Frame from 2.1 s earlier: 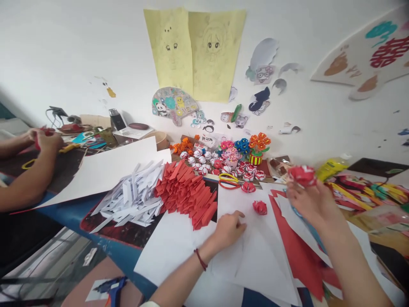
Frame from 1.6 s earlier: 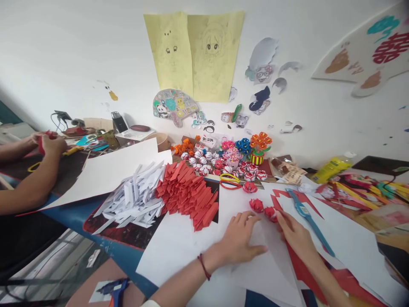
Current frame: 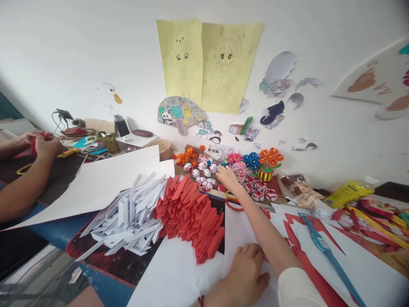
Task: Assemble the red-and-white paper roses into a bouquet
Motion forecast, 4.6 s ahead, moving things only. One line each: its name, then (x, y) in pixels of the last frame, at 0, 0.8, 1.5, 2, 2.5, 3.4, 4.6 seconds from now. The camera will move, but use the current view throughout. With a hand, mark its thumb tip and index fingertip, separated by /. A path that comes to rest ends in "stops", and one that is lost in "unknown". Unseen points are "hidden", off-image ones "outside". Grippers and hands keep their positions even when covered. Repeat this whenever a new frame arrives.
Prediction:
red-and-white paper rose bouquet: hidden hidden hidden hidden hidden (270, 228) (300, 242)
red paper rose on wire stem: hidden hidden hidden hidden (235, 187) (257, 223) hidden
left hand: (269, 281)/(272, 260) (267, 259)/(271, 256) (265, 275)/(270, 254) unknown
right hand: (219, 176)/(218, 177) (284, 264)/(271, 256) (231, 192)/(230, 191) (220, 180)/(221, 180) (232, 172)/(234, 174) (265, 244)/(256, 235) (288, 276)/(278, 271)

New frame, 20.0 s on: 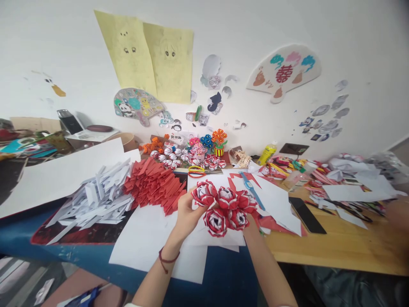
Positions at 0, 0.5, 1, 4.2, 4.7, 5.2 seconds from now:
red-and-white paper rose bouquet: (224, 207) (226, 201) (226, 192) (239, 184) (239, 185) (244, 189)
left hand: (210, 201)/(208, 201) (208, 199)/(209, 199) (209, 191)/(211, 189) (223, 205)/(222, 217) (225, 209)/(229, 214) (236, 185)/(234, 164)

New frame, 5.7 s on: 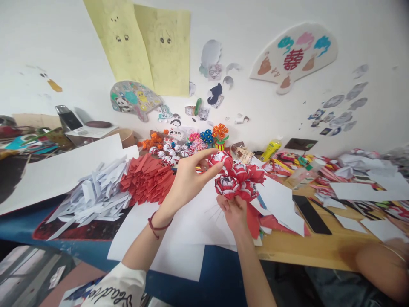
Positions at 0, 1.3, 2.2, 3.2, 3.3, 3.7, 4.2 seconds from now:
red-and-white paper rose bouquet: (235, 177) (234, 172) (239, 173) (240, 173) (239, 172) (229, 176) (227, 181)
left hand: (222, 165)/(219, 152) (216, 164)/(218, 150) (226, 165)/(226, 157) (221, 174)/(221, 161) (218, 176)/(218, 167) (221, 184)/(222, 186) (218, 191)/(218, 195)
right hand: (229, 194)/(230, 203) (232, 187)/(225, 185) (230, 189)/(232, 194) (232, 183)/(230, 193) (231, 183)/(229, 192) (225, 189)/(222, 198) (223, 195)/(223, 203)

